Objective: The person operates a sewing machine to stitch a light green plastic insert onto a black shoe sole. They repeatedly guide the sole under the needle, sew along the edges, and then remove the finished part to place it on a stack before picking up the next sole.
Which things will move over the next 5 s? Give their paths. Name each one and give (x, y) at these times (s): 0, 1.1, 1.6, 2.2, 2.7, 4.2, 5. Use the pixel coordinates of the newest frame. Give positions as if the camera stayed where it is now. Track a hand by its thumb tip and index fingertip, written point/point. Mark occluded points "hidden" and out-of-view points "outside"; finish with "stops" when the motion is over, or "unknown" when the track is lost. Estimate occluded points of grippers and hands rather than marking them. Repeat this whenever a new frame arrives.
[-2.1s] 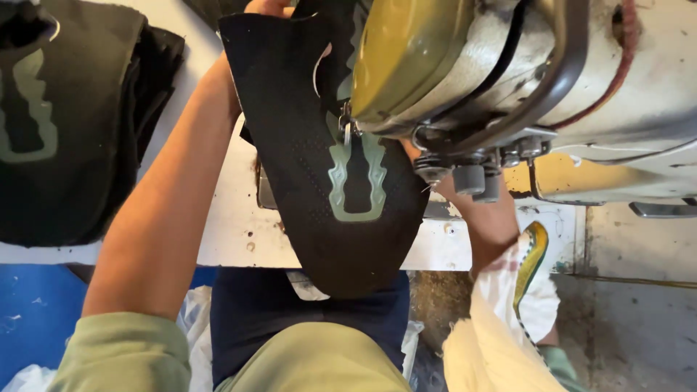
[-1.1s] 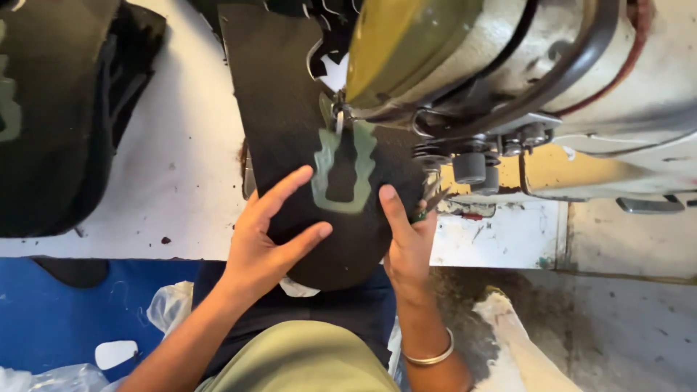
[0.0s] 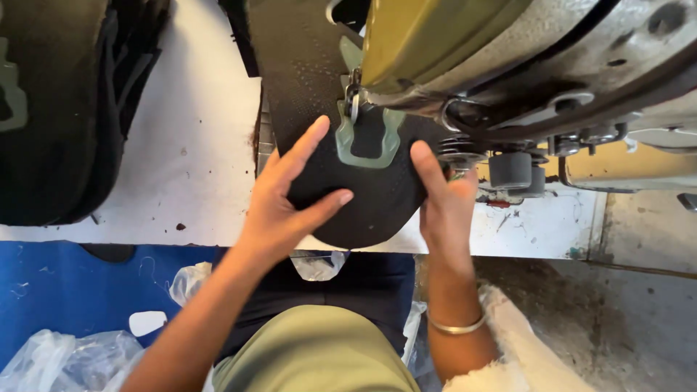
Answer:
black shoe upper with green insert: (359, 118) (348, 93) (364, 115) (386, 143) (373, 151) (362, 136) (367, 121)
green-handled thread snips: (460, 174) hidden (463, 168) (408, 240) hidden (430, 260) (441, 255)
left hand: (350, 203)/(329, 126) (355, 163)/(312, 94) (324, 146)/(320, 94) (368, 175)/(326, 124) (320, 139)/(327, 73) (319, 119)/(333, 71) (324, 108)/(337, 54)
right hand: (418, 149)/(431, 128) (461, 129)/(449, 117) (460, 149)/(456, 151) (379, 225)/(380, 217) (473, 183)/(453, 178) (391, 266)/(408, 238) (404, 259)/(420, 244)

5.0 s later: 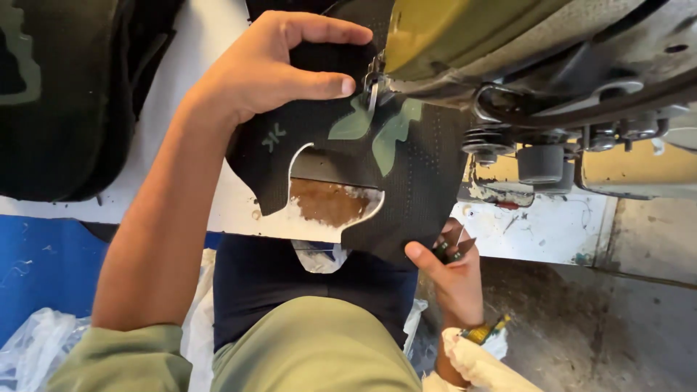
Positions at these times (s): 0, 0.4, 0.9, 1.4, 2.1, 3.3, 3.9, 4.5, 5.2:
black shoe upper with green insert: (387, 109) (371, 95) (365, 80) (357, 43) (357, 43) (357, 43) (357, 43) (362, 24) (375, 0)
black shoe upper with green insert: (33, 71) (33, 71) (33, 71) (0, 52) (328, 305) (388, 182) (379, 146) (383, 129) (383, 129)
green-handled thread snips: (452, 248) (511, 207) (492, 202) (410, 241) (404, 304) (487, 210) (484, 175) hidden hidden
left hand: (349, 91)/(363, 38) (345, 81)/(339, 12) (327, 40)/outside (6, 73)/outside (263, 318)/(258, 299) (355, 186)/(335, 124) (353, 148)/(324, 78) (266, 4)/(281, 11) outside
right hand: (414, 251)/(431, 236) (464, 203)/(479, 188) (465, 196)/(472, 201) (392, 237)/(389, 241) (357, 328)/(372, 269) (434, 208)/(432, 172) (433, 167)/(440, 138) (523, 143)/(533, 123) (505, 90)/(529, 68)

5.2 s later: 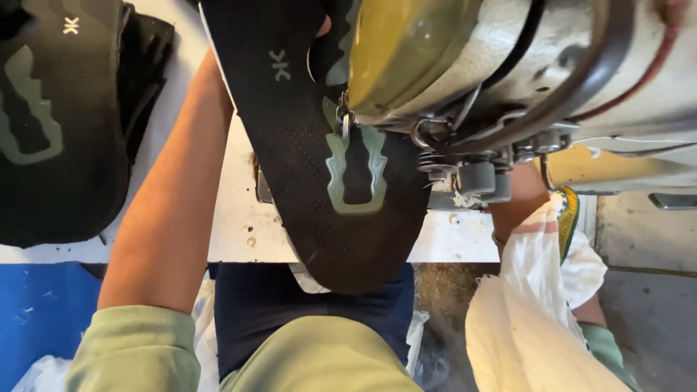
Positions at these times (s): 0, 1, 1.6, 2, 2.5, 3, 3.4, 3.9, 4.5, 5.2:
black shoe upper with green insert: (335, 44) (328, 30) outside hidden hidden hidden hidden hidden hidden hidden
black shoe upper with green insert: (351, 163) (351, 163) (351, 163) (348, 168) (347, 174) (345, 158) (335, 155) (334, 137) (325, 126) (350, 148)
green-handled thread snips: hidden hidden hidden (434, 213) (445, 201) (443, 185) (428, 203) hidden hidden (448, 203)
left hand: (301, 29)/(308, 13) outside (271, 33)/outside (262, 204)/(245, 169) (350, 242)/(318, 177) (359, 221)/(316, 164) (328, 220)/(306, 148) (357, 209)/(313, 148) (342, 205)/(311, 138) (308, 162)/(290, 104)
right hand: (451, 119)/(470, 97) (485, 136)/(504, 120) (385, 247)/(386, 234) (441, 204)/(420, 199) (401, 193)/(406, 171) (418, 176)/(416, 162) (390, 185)/(393, 164) (425, 164)/(424, 146) (425, 145)/(423, 131) (435, 184)/(438, 179)

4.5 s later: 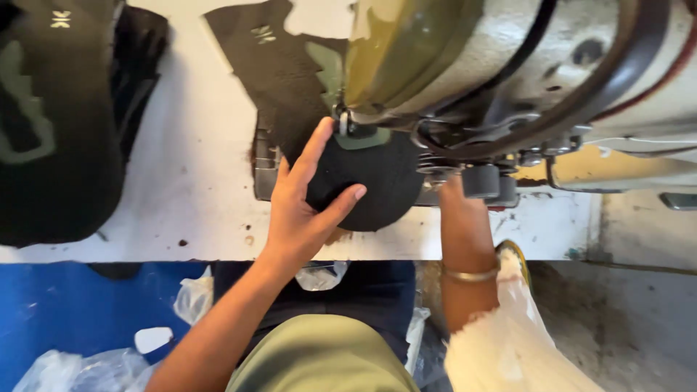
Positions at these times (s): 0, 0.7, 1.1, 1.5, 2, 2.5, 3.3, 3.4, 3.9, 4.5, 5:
black shoe upper with green insert: (348, 114) (375, 136) (383, 153) (388, 155) (385, 166) (357, 178) (358, 158) (360, 147) (355, 151) (344, 136) (349, 103)
green-handled thread snips: hidden (468, 198) (417, 253) (425, 253) (436, 252) (448, 252) (470, 234) (492, 223) (465, 254) (477, 225) (445, 251)
left hand: (363, 195)/(335, 126) (332, 150)/(315, 90) (370, 203)/(341, 158) (363, 181)/(329, 115) (344, 182)/(325, 134) (325, 159)/(329, 127) (329, 141)/(331, 106) (331, 149)/(326, 111) (322, 136)/(329, 79) (321, 114)/(320, 40) (71, 105)/outside
right hand: (445, 139)/(442, 124) (455, 179)/(458, 174) (390, 229)/(393, 228) (392, 244)/(392, 235) (478, 193)/(477, 173) (417, 239)/(416, 217) (430, 231)/(448, 213) (446, 215)/(467, 199) (425, 252)/(447, 235) (436, 216)/(449, 207) (446, 243)/(416, 244)

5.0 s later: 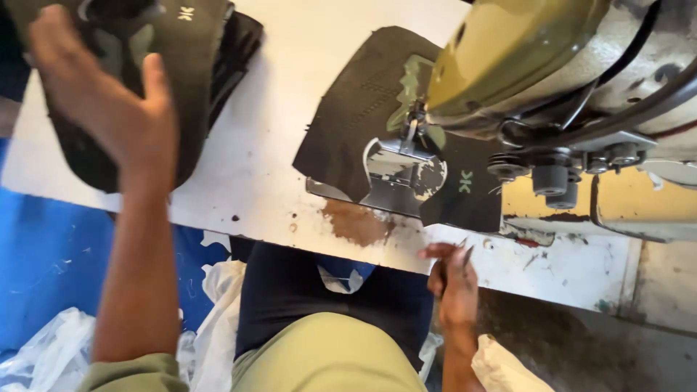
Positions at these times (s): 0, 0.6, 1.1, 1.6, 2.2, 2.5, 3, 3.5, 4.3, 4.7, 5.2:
black shoe upper with green insert: (397, 109) (397, 109) (397, 109) (397, 109) (397, 109) (397, 109) (407, 62) (410, 59) (363, 5) (360, 54) (360, 54)
black shoe upper with green insert: (122, 71) (207, 246) (415, 247) (414, 203) (406, 179) (405, 167) (410, 159) (410, 159) (410, 159) (413, 164) (414, 149)
green-handled thread snips: (462, 259) (425, 319) (482, 307) (488, 259) (482, 231) (489, 210) hidden hidden hidden (492, 208) (487, 205)
left hand: (161, 75)/(78, 27) (165, 281)/(159, 262) (382, 274)/(374, 234) (387, 221)/(377, 167) (378, 187)/(364, 128) (385, 175)/(364, 116) (330, 38)/(347, 49) (360, 17)/(362, 13) (318, 34)/outside (401, 240)/(388, 186) (433, 226)/(398, 168)
right hand: (464, 250)/(434, 250) (406, 321)/(395, 298) (438, 291)/(467, 256) (444, 251)/(462, 216) (431, 229)/(441, 197) (444, 205)/(450, 177) (520, 173)/(521, 157) (489, 120)/(493, 106) (486, 153)/(487, 146) (450, 195)/(457, 177) (477, 168)/(478, 156)

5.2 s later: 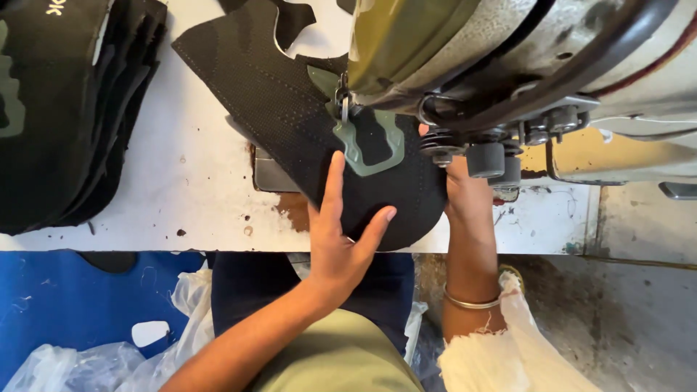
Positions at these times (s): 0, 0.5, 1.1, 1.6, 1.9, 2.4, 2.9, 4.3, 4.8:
black shoe upper with green insert: (354, 131) (348, 131) (347, 114) (341, 107) (337, 101) (369, 137) (360, 139) (348, 146) (355, 133)
green-handled thread snips: (443, 180) (438, 178) hidden hidden hidden (413, 235) (375, 255) (470, 218) (487, 211)
left hand: (388, 212)/(338, 156) (330, 211)/(306, 129) (361, 188)/(316, 121) (350, 188)/(319, 117) (333, 171)/(300, 100) (312, 161)/(297, 132) (344, 175)/(311, 105) (307, 151)/(293, 99) (320, 149)/(300, 95)
right hand: (431, 140)/(430, 127) (397, 161)/(405, 141) (429, 129)/(431, 111) (429, 122)/(431, 104) (465, 121)/(457, 110) (388, 211)/(393, 222) (358, 251)/(360, 243) (432, 219)/(445, 208) (446, 207)/(465, 199)

